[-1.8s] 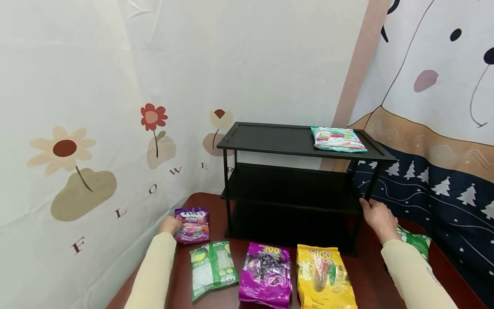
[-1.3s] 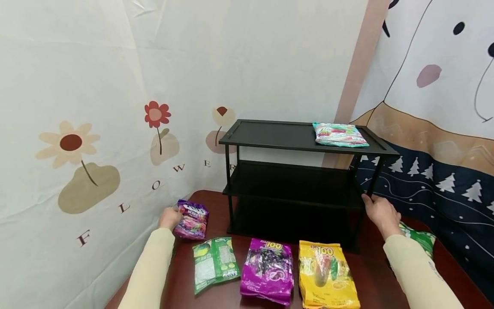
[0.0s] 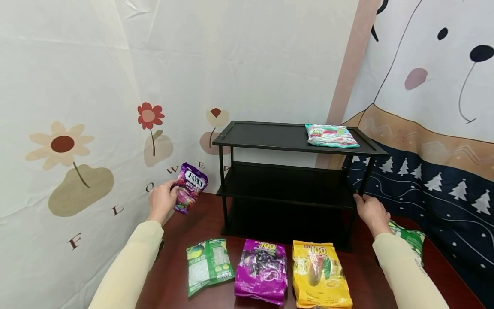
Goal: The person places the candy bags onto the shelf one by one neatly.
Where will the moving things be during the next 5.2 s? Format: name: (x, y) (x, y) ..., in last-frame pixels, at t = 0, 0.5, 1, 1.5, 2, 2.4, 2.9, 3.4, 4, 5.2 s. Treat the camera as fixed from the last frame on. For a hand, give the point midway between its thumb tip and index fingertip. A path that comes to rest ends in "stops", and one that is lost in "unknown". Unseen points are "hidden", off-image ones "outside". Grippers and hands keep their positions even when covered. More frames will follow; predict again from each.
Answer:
purple Fox's berries candy bag: (188, 188) (191, 171) (191, 154) (193, 134) (205, 116) (215, 107) (224, 100) (244, 115) (258, 136) (265, 133)
left hand: (169, 183) (170, 167) (169, 152) (167, 132) (180, 112) (191, 101) (199, 93) (217, 106) (243, 127) (263, 148)

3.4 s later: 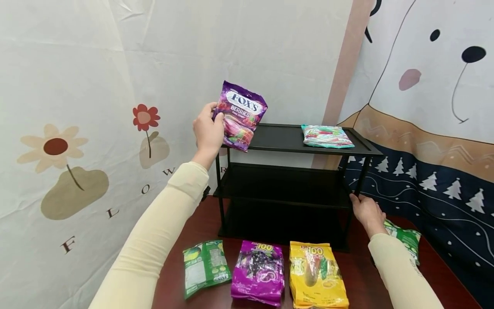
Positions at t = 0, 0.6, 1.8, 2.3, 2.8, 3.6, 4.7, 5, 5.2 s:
purple Fox's berries candy bag: (240, 116) (255, 136) (261, 133) stops
left hand: (213, 107) (239, 128) (259, 149) (261, 145) (258, 147) (247, 166) (208, 204) (201, 223) (197, 238)

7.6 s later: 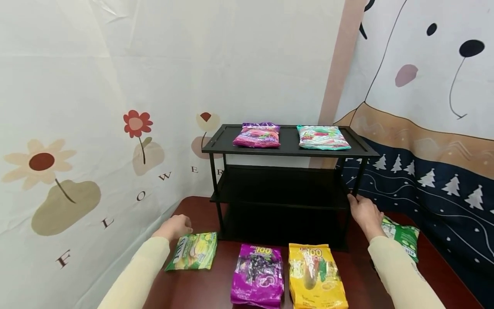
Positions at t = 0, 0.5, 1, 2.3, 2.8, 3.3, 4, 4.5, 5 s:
green Fox's candy bag: (193, 251) (196, 251) (195, 261) hidden (193, 255) (192, 252) (188, 245) (194, 232) (211, 220)
left hand: (184, 231) (194, 239) (202, 244) unknown

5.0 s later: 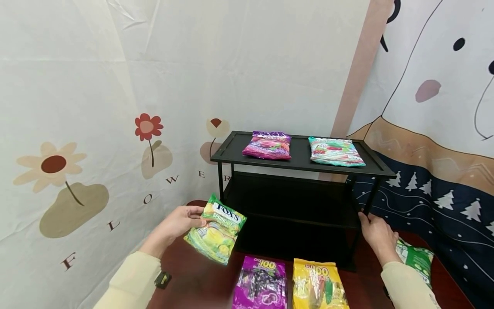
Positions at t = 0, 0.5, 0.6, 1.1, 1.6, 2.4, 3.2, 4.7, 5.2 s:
green Fox's candy bag: (216, 230) (232, 222) (234, 220) (246, 211) (254, 201) (254, 205) (258, 199) (262, 194) (262, 194)
left hand: (201, 219) (215, 211) (217, 210) (226, 202) (235, 193) (245, 216) (255, 219) (240, 203) (219, 197)

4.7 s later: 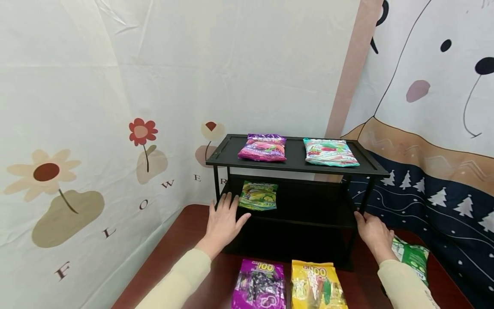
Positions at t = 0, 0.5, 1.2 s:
left hand: (236, 205) (215, 200) (209, 199)

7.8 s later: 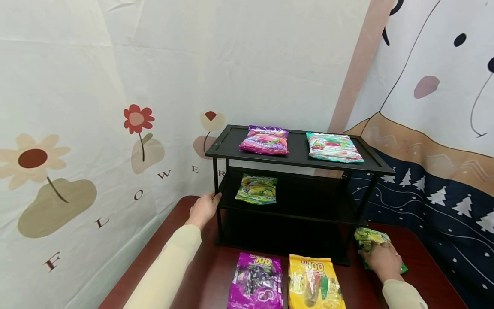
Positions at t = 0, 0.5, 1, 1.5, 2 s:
green Fox's candy bag: (378, 248) (378, 251) (384, 254) (388, 258) (390, 260)
right hand: (361, 250) (366, 255) (379, 263) (381, 252) (369, 254)

